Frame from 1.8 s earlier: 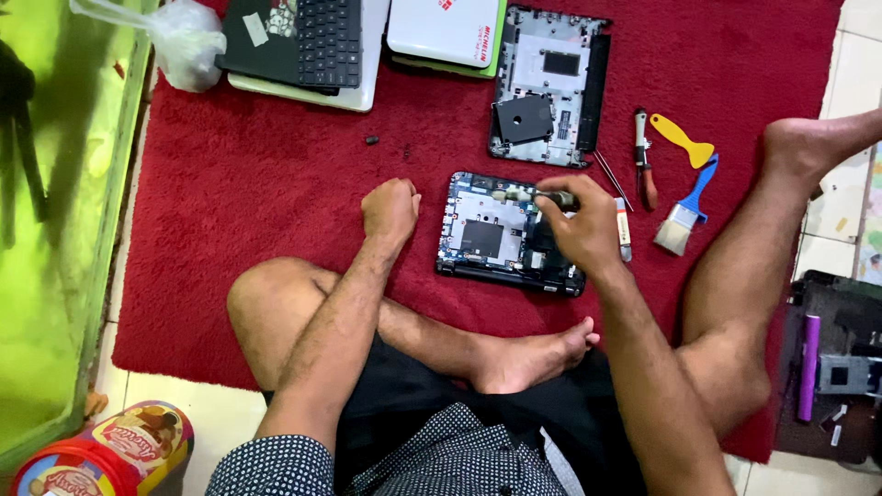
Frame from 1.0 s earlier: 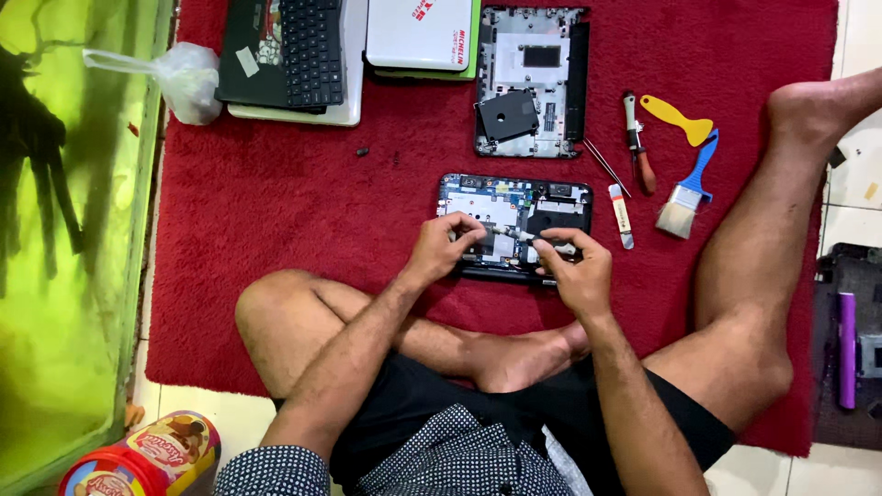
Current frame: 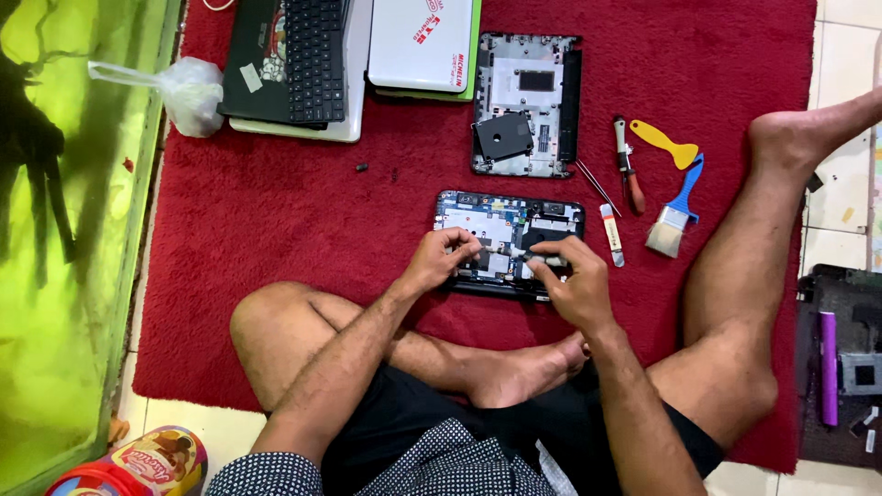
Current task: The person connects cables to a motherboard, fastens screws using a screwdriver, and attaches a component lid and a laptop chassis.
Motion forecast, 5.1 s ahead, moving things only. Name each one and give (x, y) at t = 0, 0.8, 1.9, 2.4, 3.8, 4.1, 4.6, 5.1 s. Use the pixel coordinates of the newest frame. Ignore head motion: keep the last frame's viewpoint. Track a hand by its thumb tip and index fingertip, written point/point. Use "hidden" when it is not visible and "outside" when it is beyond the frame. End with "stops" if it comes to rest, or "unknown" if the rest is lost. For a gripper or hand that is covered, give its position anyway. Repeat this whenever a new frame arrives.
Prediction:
black and silver screwdriver: (535, 258) (536, 223) (509, 214) (508, 215) (612, 284) (608, 287) (609, 295) (610, 303)
small black component lid: (503, 135) (503, 135) (503, 135) (503, 135) (503, 135) (503, 135) (502, 135) (520, 156)
left hand: (480, 244)/(479, 246) (476, 243)/(482, 229) (492, 255)/(496, 234) (471, 278)/(479, 225) (457, 231)/(445, 194) (445, 225)/(434, 198) stops
right hand: (532, 261)/(533, 246) (531, 224)/(534, 218) (512, 213)/(511, 207) (511, 215)/(501, 203) (611, 303)/(612, 279) (603, 300)/(615, 299) (526, 164)/(519, 128) (527, 187)/(528, 134)

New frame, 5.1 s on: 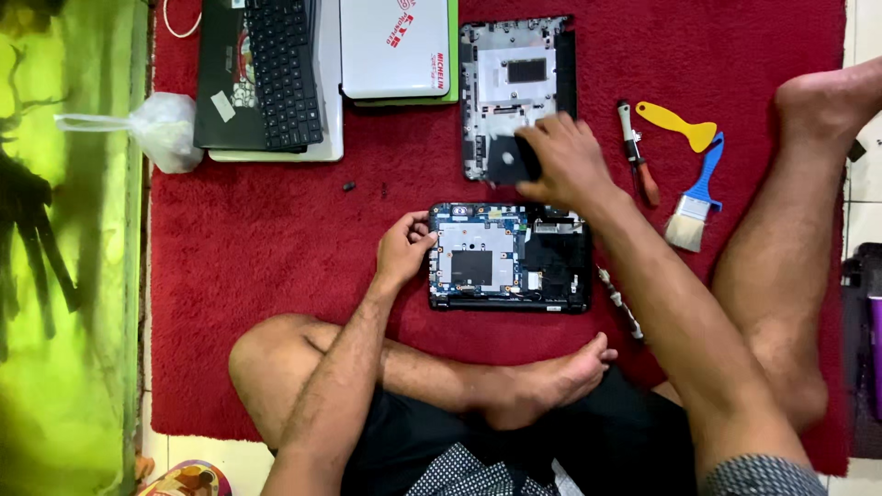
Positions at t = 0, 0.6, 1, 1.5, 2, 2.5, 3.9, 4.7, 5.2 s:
small black component lid: (513, 158) (546, 245) (546, 247) (545, 247) (547, 248) (545, 249) (555, 247) (552, 245) hidden
laptop bottom chassis cover: (518, 96) (518, 96) (518, 96) (518, 96) (518, 96) (518, 96) (518, 96) (559, 94) (513, 246)
left hand: (435, 237)/(429, 216) (511, 249)/(513, 215) (515, 259)/(527, 215) (526, 259)/(528, 220) (534, 260)/(531, 225) (532, 261)/(530, 226) (544, 272)/(548, 235) (379, 221)/(391, 213) (450, 253)/(448, 233)
right hand: (523, 193)/(518, 136) (563, 272)/(554, 222) (562, 275)/(552, 227) (559, 274)/(550, 228) (556, 269)/(549, 230) (541, 215)/(542, 215) (574, 249)/(587, 224) (594, 147)/(617, 118) (574, 290)/(546, 284)

